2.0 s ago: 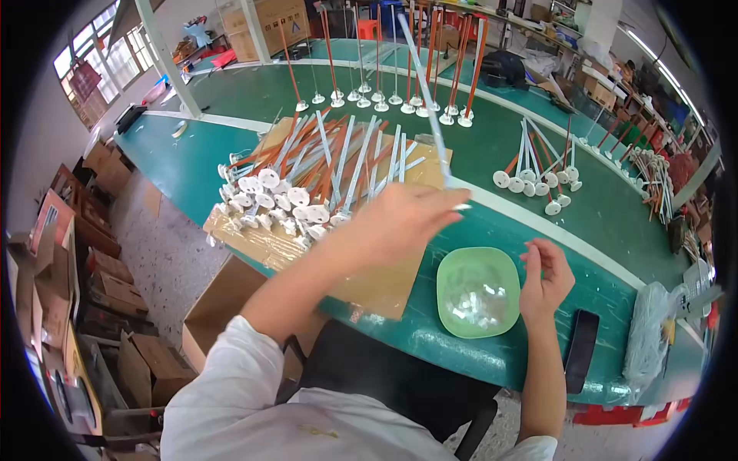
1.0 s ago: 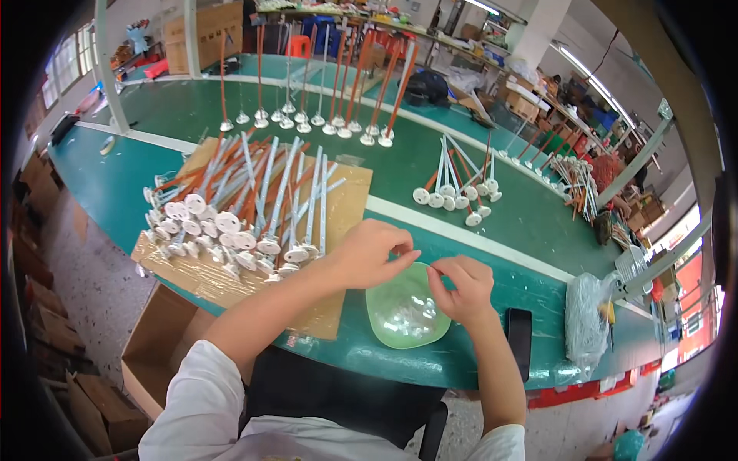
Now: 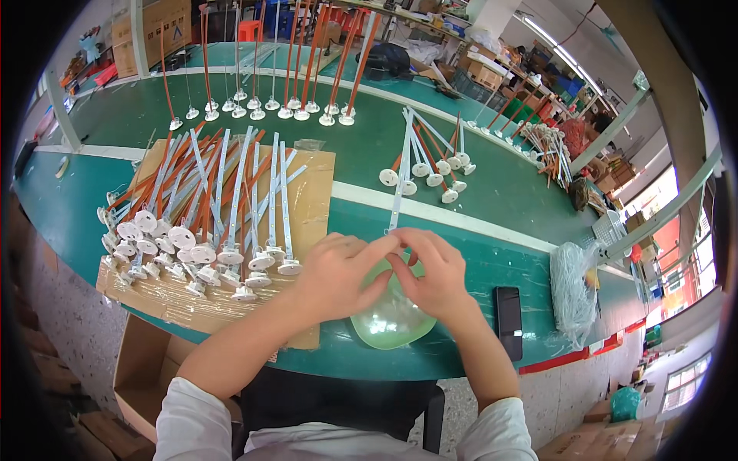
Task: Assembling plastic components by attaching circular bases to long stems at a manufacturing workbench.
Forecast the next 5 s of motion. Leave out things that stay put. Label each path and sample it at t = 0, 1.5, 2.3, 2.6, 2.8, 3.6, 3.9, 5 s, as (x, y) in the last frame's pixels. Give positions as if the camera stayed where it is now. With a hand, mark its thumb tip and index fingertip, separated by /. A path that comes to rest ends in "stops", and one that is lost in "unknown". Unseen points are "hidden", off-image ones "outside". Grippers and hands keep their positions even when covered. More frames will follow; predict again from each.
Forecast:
LED strip with round white base: (399, 190) (352, 210) (376, 206) (381, 212) (382, 214) (382, 215) (381, 215) (351, 210)
left hand: (388, 273)/(399, 240) (384, 278)/(399, 249) (383, 287)/(404, 226) (374, 287)/(409, 231) (372, 287)/(414, 235) (371, 286)/(416, 242) (373, 286)/(415, 240) (383, 269)/(390, 258)
right hand: (399, 252)/(403, 231) (392, 271)/(393, 260) (403, 262)/(396, 267) (397, 280)/(395, 275) (397, 280)/(398, 277) (401, 279)/(402, 277) (413, 262)/(413, 265) (387, 302)/(386, 294)

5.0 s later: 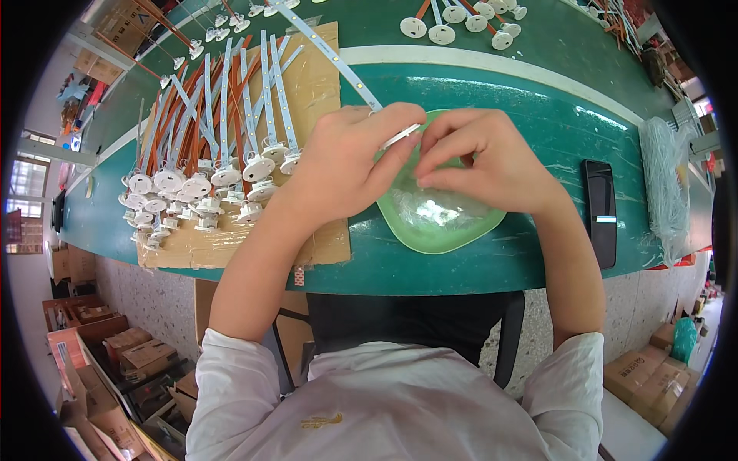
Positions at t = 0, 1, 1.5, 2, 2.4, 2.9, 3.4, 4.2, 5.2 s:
LED strip with round white base: (344, 69) (335, 70) (331, 76) (331, 80) (340, 77) (329, 69) (320, 68) (321, 90) (333, 55)
left hand: (415, 138)/(421, 120) (425, 150)/(426, 123) (419, 139)/(416, 125) (411, 143)/(412, 127) (423, 153)/(425, 136) (424, 146)/(414, 128) (419, 143)/(410, 86) (408, 128)/(412, 53) (414, 136)/(415, 66)
right hand: (431, 185)/(427, 174) (427, 142)/(432, 145) (430, 135)/(425, 135) (434, 145)/(434, 138) (437, 142)/(437, 148) (433, 136)/(432, 141) (438, 124)/(432, 117) (437, 123)/(442, 116) (439, 127)/(411, 127)

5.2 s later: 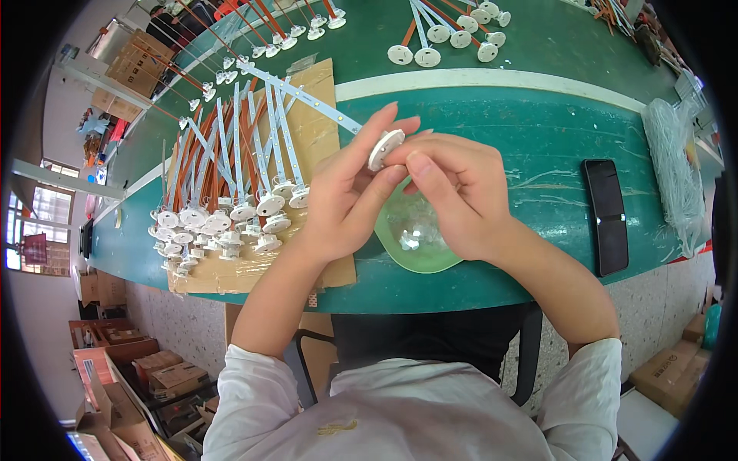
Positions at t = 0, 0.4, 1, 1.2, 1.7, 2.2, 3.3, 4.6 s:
LED strip with round white base: (315, 104) (340, 99) (167, 128) (201, 177) hidden hidden hidden hidden
left hand: (399, 166)/(391, 100) (402, 168)/(413, 118) (221, 196)/(231, 165) (223, 217)/(235, 201) outside (393, 456)/outside (417, 155)/(392, 166) (436, 201)/(442, 136)
right hand: (413, 156)/(393, 158) (449, 116)/(424, 140) (465, 89)/(466, 109) (460, 92)/(464, 111) (454, 86)/(464, 103) (470, 85)/(471, 116) (464, 98)/(462, 91) (437, 181)/(433, 166)

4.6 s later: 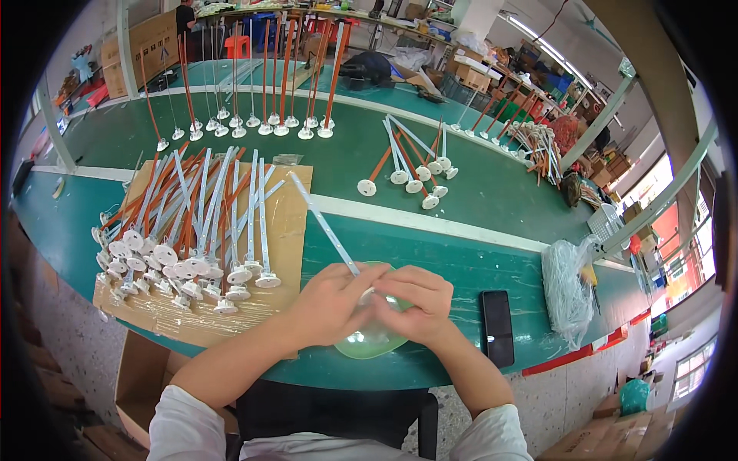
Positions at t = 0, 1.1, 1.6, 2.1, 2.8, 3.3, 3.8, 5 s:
LED strip with round white base: (331, 235) (311, 202) (314, 194) (322, 204) (322, 202) (320, 202) (327, 200) (314, 217)
left hand: (369, 308)/(388, 265) (356, 278)/(363, 263) (355, 278)/(365, 257) (367, 287)/(372, 268) (361, 281)/(364, 271) (362, 279)/(363, 270) (359, 282)/(366, 271) (365, 271)/(360, 259)
right hand: (377, 295)/(379, 285) (362, 319)/(359, 299) (367, 300)/(362, 291) (372, 292)/(377, 286) (377, 280)/(378, 275) (373, 286)/(373, 276) (375, 280)/(374, 274) (377, 278)/(379, 272)

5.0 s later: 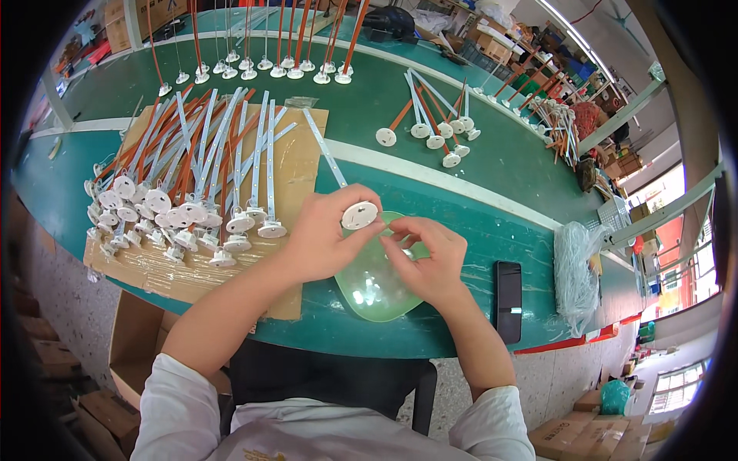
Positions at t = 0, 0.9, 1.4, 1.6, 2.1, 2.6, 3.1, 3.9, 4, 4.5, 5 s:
LED strip with round white base: (331, 161) (334, 162) (336, 178) (313, 178) (290, 189) (290, 196) (327, 166) (360, 156) (361, 146) (222, 168) hidden
left hand: (383, 225)/(379, 212) (381, 230)/(376, 217) (386, 239)/(399, 186) (387, 239)/(405, 197) (385, 250)/(407, 212) (385, 252)/(405, 211) (379, 238)/(398, 201) (384, 243)/(400, 213) (382, 242)/(397, 215) (249, 240)/(251, 225) (250, 243)/(250, 238)
right hand: (394, 234)/(397, 228) (398, 237)/(396, 227) (403, 239)/(404, 234) (403, 239)/(404, 234) (402, 241)/(404, 235) (394, 244)/(399, 238) (392, 242)/(389, 230) (436, 213)/(434, 203) (451, 201)/(449, 192) (441, 200)/(438, 193) (430, 207)/(427, 200)

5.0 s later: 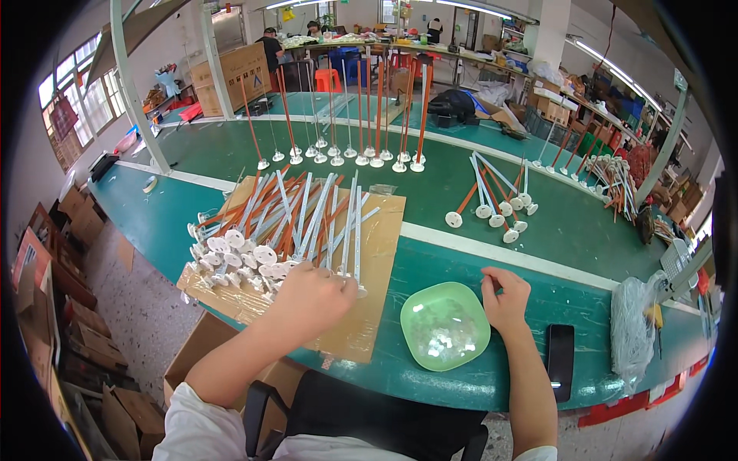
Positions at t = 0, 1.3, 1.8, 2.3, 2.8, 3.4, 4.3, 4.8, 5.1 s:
bunch of LED strips with white bases: (492, 197) (492, 197) (492, 197) (501, 202) (523, 188) (521, 191) (516, 221) (506, 238) (477, 233)
left hand: (338, 297)/(338, 294) (450, 263)/(449, 272) (455, 278)/(449, 283) (457, 276)/(449, 283) (461, 279)/(455, 281) (462, 278)/(456, 279) (464, 280)/(458, 281) (467, 278)/(462, 278) (459, 272)/(454, 274)
right hand: (491, 277)/(488, 271) (496, 212)/(496, 203) (484, 194)/(511, 166) (498, 204)/(516, 189) (520, 175)/(522, 175) (522, 173)/(524, 172) (502, 219)/(517, 221) (499, 209)/(520, 212) (488, 251)/(492, 237)

